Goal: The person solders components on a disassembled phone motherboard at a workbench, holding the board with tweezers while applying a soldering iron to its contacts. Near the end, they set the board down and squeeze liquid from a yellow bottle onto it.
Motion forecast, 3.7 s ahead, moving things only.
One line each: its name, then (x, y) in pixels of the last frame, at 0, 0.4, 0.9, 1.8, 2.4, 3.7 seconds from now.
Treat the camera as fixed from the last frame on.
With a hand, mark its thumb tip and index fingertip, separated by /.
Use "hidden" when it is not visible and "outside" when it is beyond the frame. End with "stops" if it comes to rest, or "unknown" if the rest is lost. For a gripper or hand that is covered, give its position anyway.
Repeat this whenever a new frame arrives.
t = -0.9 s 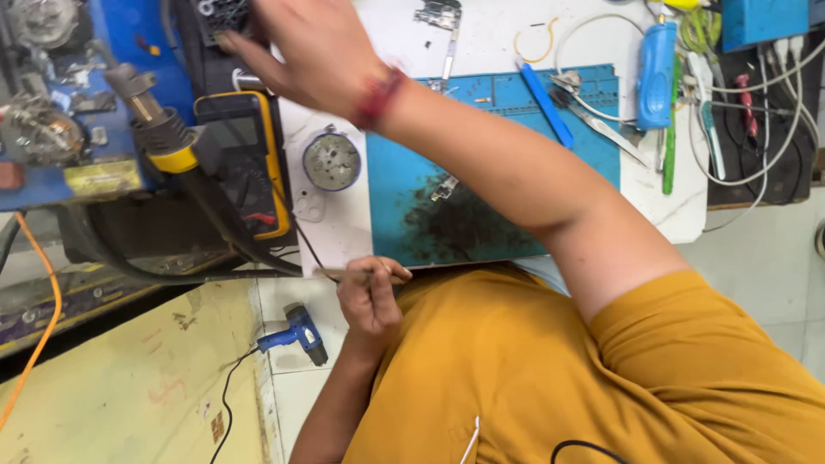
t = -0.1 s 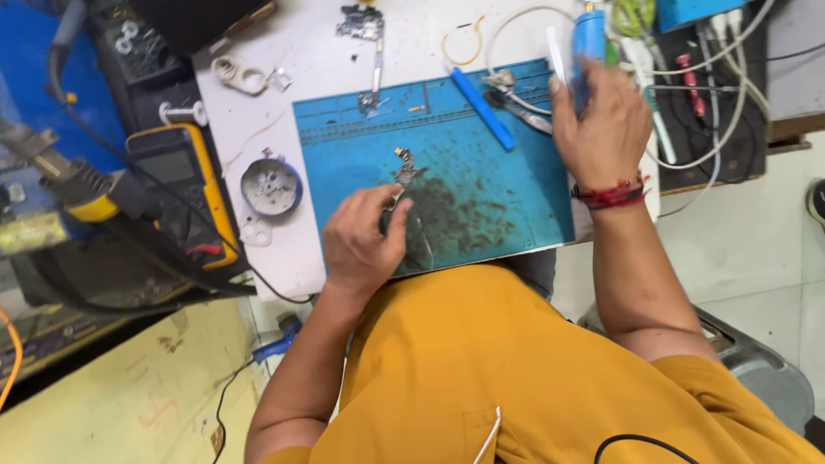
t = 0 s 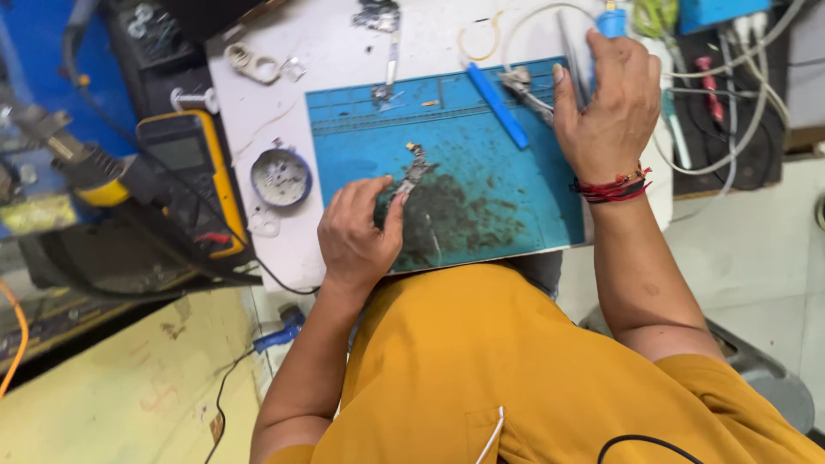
small dirty cloth wad: (516, 80) (471, 121) (413, 167) (415, 167) (409, 149) (419, 176)
left hand: (403, 198)/(391, 182) (408, 187)/(400, 168) (407, 183)/(401, 167) (409, 186)/(403, 170) (412, 186)/(404, 170) (432, 203)/(427, 187)
right hand: (560, 79)/(581, 55) (483, 118)/(481, 109) (415, 157)/(414, 152) (426, 160)/(428, 156) (414, 157)/(418, 154) (433, 171)/(427, 167)

